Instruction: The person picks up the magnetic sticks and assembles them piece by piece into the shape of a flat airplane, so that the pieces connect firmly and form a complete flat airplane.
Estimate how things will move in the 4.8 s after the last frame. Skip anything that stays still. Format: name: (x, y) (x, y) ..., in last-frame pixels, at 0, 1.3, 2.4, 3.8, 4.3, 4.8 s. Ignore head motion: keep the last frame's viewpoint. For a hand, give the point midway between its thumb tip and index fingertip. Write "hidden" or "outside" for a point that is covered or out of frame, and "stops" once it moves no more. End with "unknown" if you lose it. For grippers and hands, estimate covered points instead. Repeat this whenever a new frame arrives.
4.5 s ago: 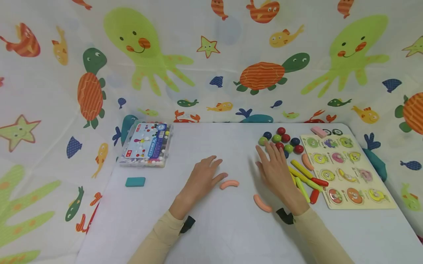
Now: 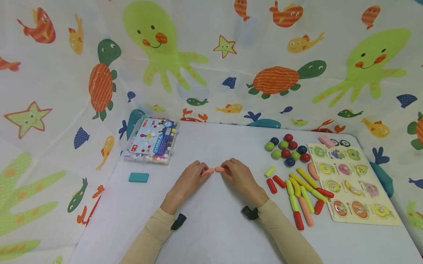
curved pink magnetic stick: (208, 172) (208, 172) (209, 184) (206, 189) stops
short lime-green magnetic stick: (270, 172) (270, 172) (270, 172) (270, 172) (267, 170) (259, 163)
right hand: (217, 172) (219, 170) (217, 171) (269, 168) (265, 171) (257, 166)

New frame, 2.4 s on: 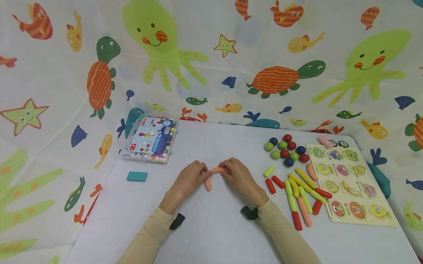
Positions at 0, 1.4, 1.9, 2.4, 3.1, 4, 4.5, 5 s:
short lime-green magnetic stick: (268, 172) (268, 172) (266, 170) (258, 163) (228, 169) stops
left hand: (206, 173) (208, 174) (207, 174) (205, 172) (205, 171) (206, 171) (208, 179) (209, 188)
right hand: (216, 171) (268, 169) (264, 171) (256, 166) (226, 171) (222, 170) (236, 166) (265, 175)

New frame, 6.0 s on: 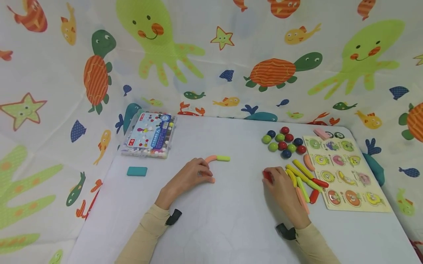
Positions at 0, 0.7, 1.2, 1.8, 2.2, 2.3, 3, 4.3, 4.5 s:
short red magnetic stick: (268, 176) (231, 176) (222, 182) stops
left hand: (208, 181) (208, 180) (208, 180) (208, 181) (208, 180) (208, 177) (210, 159) (216, 161) (216, 160)
right hand: (261, 176) (226, 179) (216, 184) (215, 183) (215, 183) (218, 181) (276, 144) (283, 154) (283, 153)

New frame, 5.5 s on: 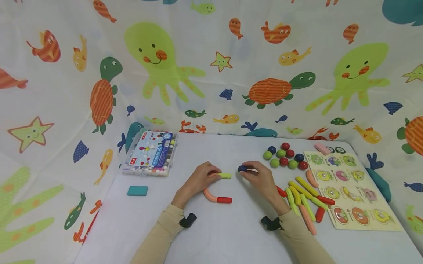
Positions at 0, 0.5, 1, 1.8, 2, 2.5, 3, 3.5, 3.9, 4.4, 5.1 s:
green magnetic ball: (274, 163) (274, 163) (274, 163) (274, 163) (274, 162) (275, 160) (273, 161) (268, 159) (248, 181) (238, 198) (237, 200)
left hand: (217, 176) (217, 176) (217, 175) (216, 173) (217, 176) (221, 192) (223, 200) (222, 202) (223, 201) (222, 202) (217, 185)
right hand: (239, 170) (232, 173) (231, 175) (267, 153) (273, 154) (270, 157) (269, 161) (263, 158) (243, 181) (233, 199) (231, 200)

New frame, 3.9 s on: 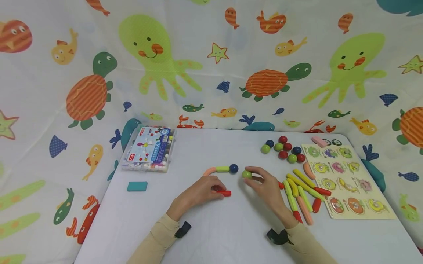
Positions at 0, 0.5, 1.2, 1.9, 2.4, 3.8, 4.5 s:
curved pink magnetic stick: hidden hidden (211, 193) (208, 192) (204, 191) stops
short red magnetic stick: (224, 193) (224, 193) (223, 193) (222, 194) (218, 194) stops
green magnetic ball: (247, 175) (237, 191) (236, 193) (234, 194) (231, 195) stops
short red magnetic stick: (280, 186) (280, 186) (280, 186) (280, 186) (275, 181) (250, 151) (232, 154)
left hand: (222, 195) (221, 196) (216, 179) (206, 174) (203, 173) (212, 170) (218, 172)
right hand: (242, 175) (232, 192) (230, 194) (259, 176) (270, 180) (246, 152) (229, 152)

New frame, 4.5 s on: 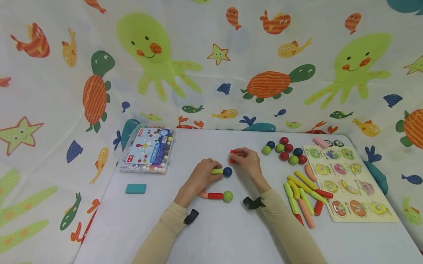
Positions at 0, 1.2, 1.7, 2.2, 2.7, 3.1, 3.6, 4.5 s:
short red magnetic stick: (233, 156) (227, 163) stops
green magnetic ball: (266, 150) (266, 150) (266, 150) (268, 149) (265, 151) (254, 147) (235, 147) (226, 153)
left hand: (218, 174) (218, 176) (218, 175) (216, 174) (217, 169) (223, 162) (226, 164) (225, 166)
right hand: (229, 153) (223, 160) (254, 140) (261, 146) (260, 150) (250, 145) (231, 146) (222, 152)

